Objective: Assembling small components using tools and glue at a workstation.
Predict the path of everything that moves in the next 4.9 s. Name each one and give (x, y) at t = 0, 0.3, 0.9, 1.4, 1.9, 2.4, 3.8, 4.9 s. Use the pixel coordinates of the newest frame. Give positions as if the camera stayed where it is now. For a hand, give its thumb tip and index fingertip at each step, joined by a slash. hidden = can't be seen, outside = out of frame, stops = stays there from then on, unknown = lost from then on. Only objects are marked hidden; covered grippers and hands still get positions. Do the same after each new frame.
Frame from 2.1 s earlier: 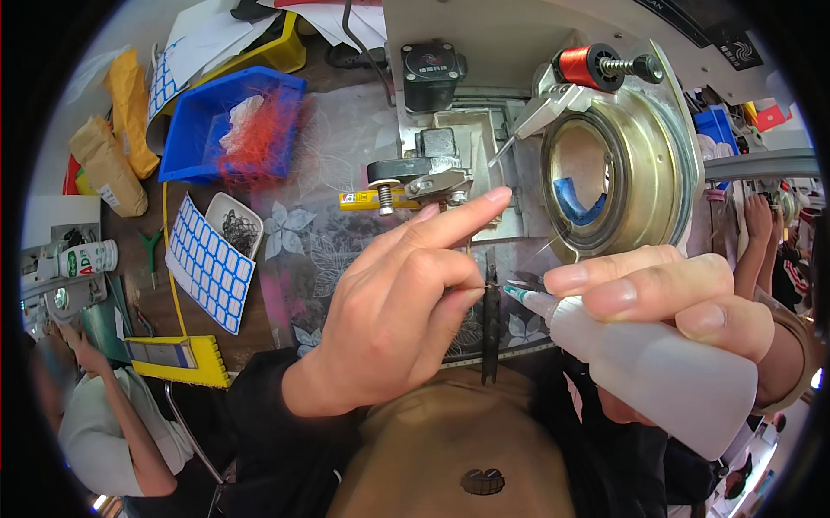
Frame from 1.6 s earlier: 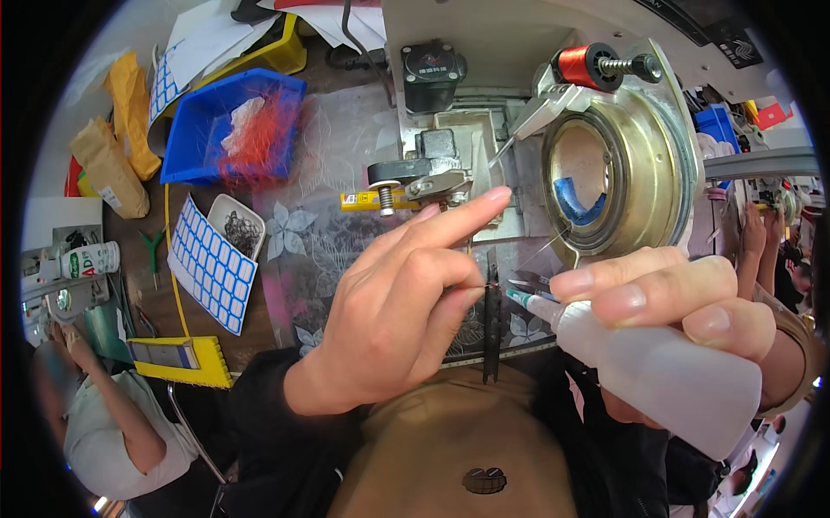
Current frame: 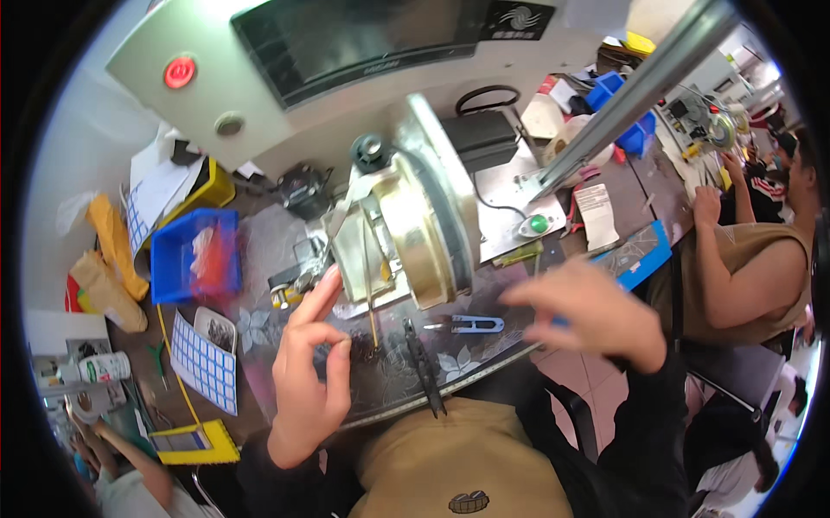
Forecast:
black utility knife: (423, 369) (423, 369) (457, 380) (492, 347) (509, 339) (469, 361) (378, 379) (364, 380)
left hand: (340, 339)/(336, 335) (349, 337)/(343, 332) (356, 338)/(344, 333) (358, 338)/(347, 333) unknown
right hand: (539, 318)/(515, 285) (471, 372)/(421, 365) (448, 385)/(442, 371) (460, 354)/(447, 347) (511, 352)/(479, 347) (473, 373)/(446, 341) (391, 405)/(382, 365) (368, 413)/(368, 375)

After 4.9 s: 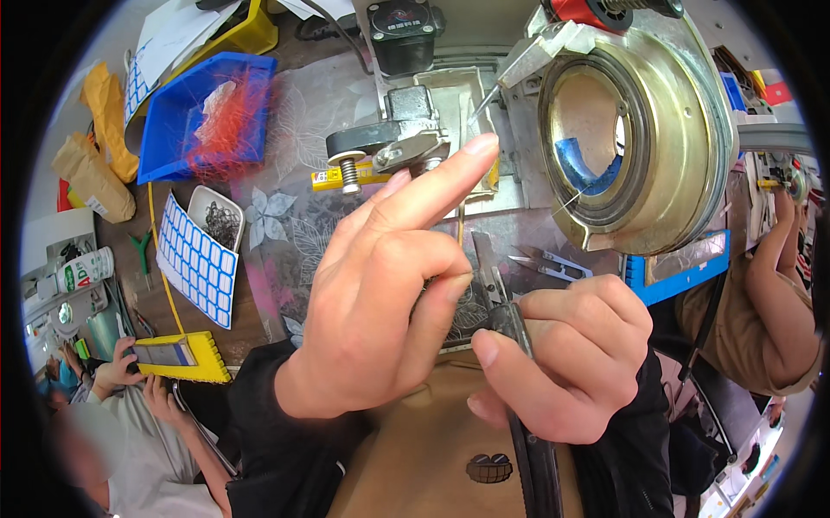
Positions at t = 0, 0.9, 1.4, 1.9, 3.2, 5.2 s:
black utility knife: (519, 363) (549, 365) (554, 343) (500, 293) stops
small fishhook tied to line: (475, 273) (490, 279) (493, 278) (493, 267) hidden hidden
left hand: (450, 263)/(448, 253) (454, 270)/(454, 266) (471, 277)/(458, 268) (474, 271)/(461, 262) (541, 129)/(540, 106) (584, 316)/(642, 295)
right hand: (462, 388)/(491, 337) (498, 397)/(518, 347) (534, 331)/(525, 315) (523, 288)/(493, 265) (623, 169)/(625, 150) unknown

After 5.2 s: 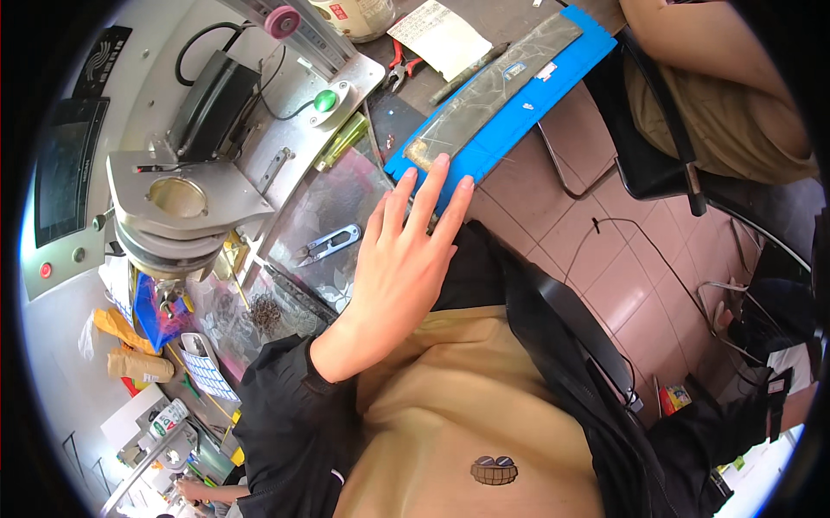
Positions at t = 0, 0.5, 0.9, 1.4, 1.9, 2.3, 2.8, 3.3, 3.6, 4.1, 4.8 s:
left hand: (440, 250)/(469, 183) (440, 249)/(463, 187) (441, 239)/(478, 176) (437, 236)/(482, 184) (428, 245)/(474, 195) (429, 235)/(475, 187) unknown

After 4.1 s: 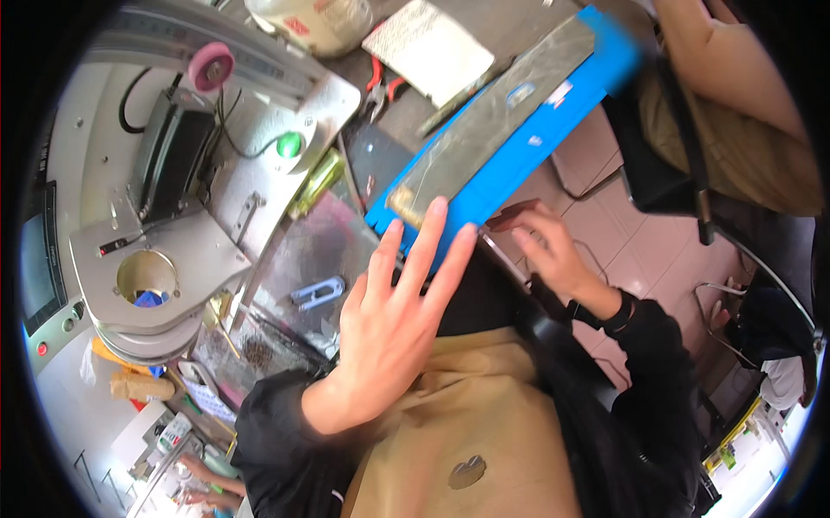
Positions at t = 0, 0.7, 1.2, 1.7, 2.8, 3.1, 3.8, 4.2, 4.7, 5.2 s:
thin fishing line strand: hidden hidden hidden hidden hidden hidden hidden hidden (293, 377) (276, 374)
left hand: (419, 300)/(460, 235) (435, 352)/(443, 289) (335, 414)/(317, 384) (271, 399)/(244, 376) (279, 380)/(273, 380) (280, 380)/(273, 379) (282, 380)/(275, 378) (289, 373)/(280, 367) (289, 376)/(281, 372) (275, 376)/(267, 375)
right hand: (509, 235)/(502, 229) (545, 231)/(563, 248) (405, 350)/(419, 338) (359, 405)/(359, 400) (320, 362)/(285, 360) (323, 362)/(287, 362) (332, 372)/(297, 365) (332, 372)/(300, 365) unknown

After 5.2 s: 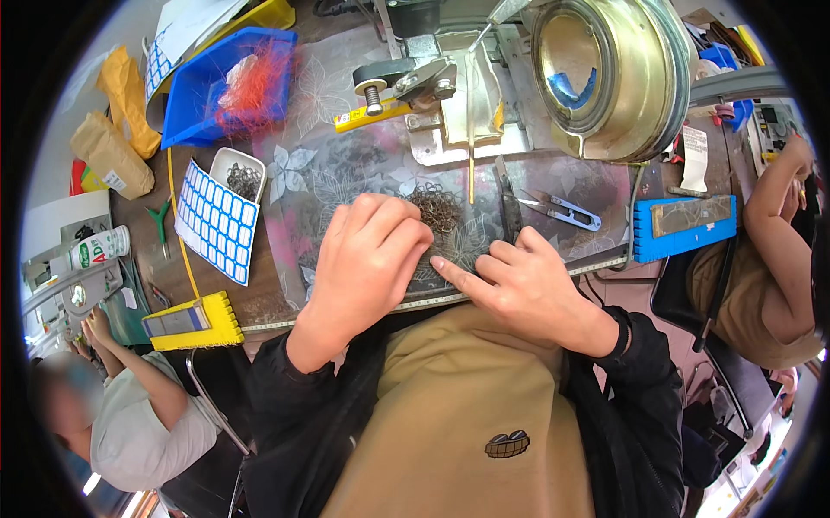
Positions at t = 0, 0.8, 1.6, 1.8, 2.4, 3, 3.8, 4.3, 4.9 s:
thin fishing line strand: (433, 246) (468, 239) (473, 166) (458, 156) (444, 155) (419, 87) (430, 98) (464, 92) (454, 90)
left hand: (418, 247)/(421, 240) (436, 243)/(441, 234) (486, 94)/(465, 77) (410, 62)/(423, 69) (394, 165)/(391, 179) (322, 90)/(356, 101) (361, 110)/(375, 40) (420, 133)/(417, 54) (423, 151)/(406, 42)
right hand: (485, 289)/(447, 260) (471, 241)/(476, 244) (469, 262)/(487, 263) (472, 257)/(489, 262) (472, 159)/(471, 171) (476, 90)/(480, 107) (474, 84)/(476, 105) (475, 83)/(481, 107) (462, 80)/(466, 103)

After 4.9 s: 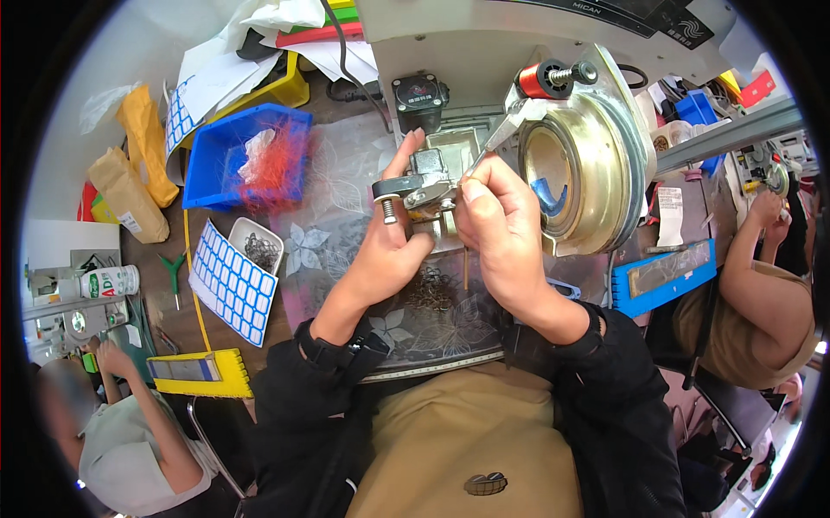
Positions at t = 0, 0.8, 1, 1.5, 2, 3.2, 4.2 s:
thin fishing line strand: (454, 189) (455, 259) (449, 265) hidden hidden hidden hidden
left hand: (426, 239)/(413, 137) (358, 140)/(430, 152) (353, 155)/(401, 155) (366, 137)/(381, 147) (379, 139)/(385, 134) (380, 154)/(377, 143) (450, 494)/(435, 485)
right hand: (461, 188)/(464, 207) (464, 345)/(467, 342) (465, 352)/(467, 346) (677, 297)/(679, 266) unknown

